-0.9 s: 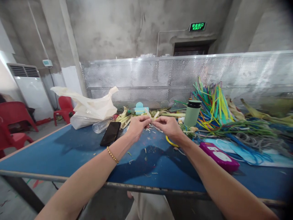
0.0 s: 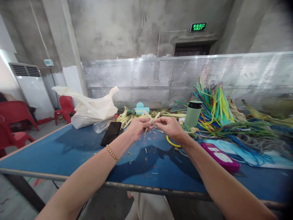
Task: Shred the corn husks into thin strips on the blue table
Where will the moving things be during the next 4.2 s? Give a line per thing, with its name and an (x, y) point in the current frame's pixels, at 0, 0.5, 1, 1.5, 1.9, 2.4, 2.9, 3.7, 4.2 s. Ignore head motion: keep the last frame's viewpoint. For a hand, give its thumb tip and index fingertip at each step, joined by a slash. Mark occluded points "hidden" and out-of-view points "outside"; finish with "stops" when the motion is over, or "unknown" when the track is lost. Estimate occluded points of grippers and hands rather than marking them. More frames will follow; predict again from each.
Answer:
left hand: (154, 124)/(153, 123) (158, 125)/(155, 126) (156, 122)/(154, 125) (157, 122)/(153, 126) (159, 125)/(155, 127) (159, 128)/(156, 131) (158, 127)/(155, 132) (157, 124)/(154, 126) (154, 123)/(152, 123)
right hand: (154, 124)/(153, 125) (156, 121)/(159, 124) (156, 121)/(158, 123) (156, 121)/(158, 123) (157, 121)/(159, 123) (155, 122)/(156, 123) (154, 122)/(157, 124) (157, 115)/(157, 120) (153, 122)/(156, 122)

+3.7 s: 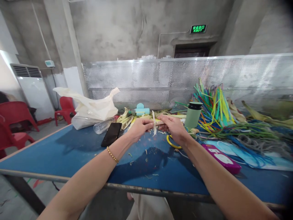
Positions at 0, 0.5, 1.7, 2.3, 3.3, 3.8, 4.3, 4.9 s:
right hand: (158, 116)/(158, 121) (154, 123)/(156, 123) (156, 121)/(160, 119) (157, 119)/(157, 119) (159, 115)/(159, 122) (153, 124)/(154, 126) (154, 124)/(155, 127) (156, 125)/(156, 127)

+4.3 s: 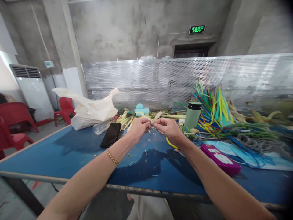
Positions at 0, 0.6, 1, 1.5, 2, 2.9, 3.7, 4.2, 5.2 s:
left hand: (152, 124)/(151, 127) (156, 124)/(154, 127) (156, 123)/(154, 127) (155, 123)/(153, 127) (159, 124)/(155, 129) (157, 123)/(158, 128) stops
right hand: (153, 125)/(154, 127) (155, 125)/(156, 128) (154, 124)/(155, 127) (154, 124)/(156, 128) (156, 120)/(159, 124) (158, 119)/(159, 121) (158, 119)/(159, 121) (159, 116)/(160, 121) (156, 120)/(159, 124)

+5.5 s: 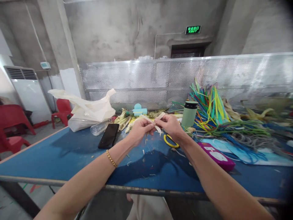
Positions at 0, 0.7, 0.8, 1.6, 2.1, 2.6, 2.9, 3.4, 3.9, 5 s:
left hand: (157, 124)/(155, 127) (157, 128)/(155, 126) (157, 128)/(155, 126) (156, 126)/(154, 125) (154, 123)/(152, 123) (153, 122)/(152, 124) (152, 122)/(152, 123) (152, 121)/(151, 121) (154, 123)/(154, 121) (150, 124)/(150, 127)
right hand: (153, 119)/(156, 123) (154, 123)/(156, 124) (154, 122)/(156, 124) (158, 117)/(158, 119) (152, 123)/(151, 125) (152, 123)/(150, 124) (152, 123)/(150, 123) (152, 120)/(153, 126) (154, 118)/(156, 121) (151, 122)/(152, 122)

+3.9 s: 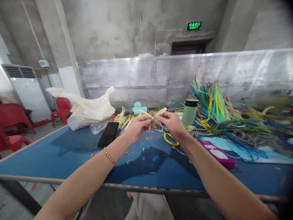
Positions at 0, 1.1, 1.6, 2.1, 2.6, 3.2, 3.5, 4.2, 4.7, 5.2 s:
left hand: (154, 121)/(154, 120) (150, 122)/(150, 125) (150, 123)/(151, 126) (155, 123)/(156, 123) (155, 122)/(154, 124) (156, 123)/(155, 125) (153, 120)/(152, 121) (152, 120)/(151, 121) (155, 121)/(156, 120) (151, 117)/(150, 118)
right hand: (154, 117)/(156, 119) (151, 120)/(152, 121) (152, 120)/(153, 120) (151, 120)/(153, 120) (153, 117)/(156, 121) (153, 116)/(157, 123) (150, 120)/(153, 123) (151, 121)/(151, 123) (152, 119)/(154, 122) (150, 120)/(152, 123)

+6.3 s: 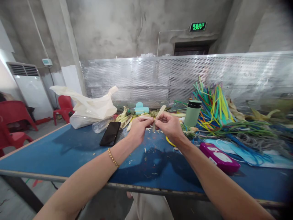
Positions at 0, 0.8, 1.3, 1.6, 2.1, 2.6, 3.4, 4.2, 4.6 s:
left hand: (155, 120)/(153, 121) (154, 118)/(155, 121) (154, 120)/(154, 122) (154, 119)/(154, 122) (155, 121)/(154, 123) (154, 121)/(154, 123) (157, 123)/(155, 125) (149, 115)/(152, 119) (159, 121)/(159, 125)
right hand: (155, 122)/(157, 122) (153, 121)/(155, 123) (151, 121)/(155, 123) (152, 120)/(155, 123) (151, 121)/(155, 125) (152, 122)/(155, 124) (154, 117)/(157, 122) (154, 118)/(160, 125) (155, 115)/(161, 122)

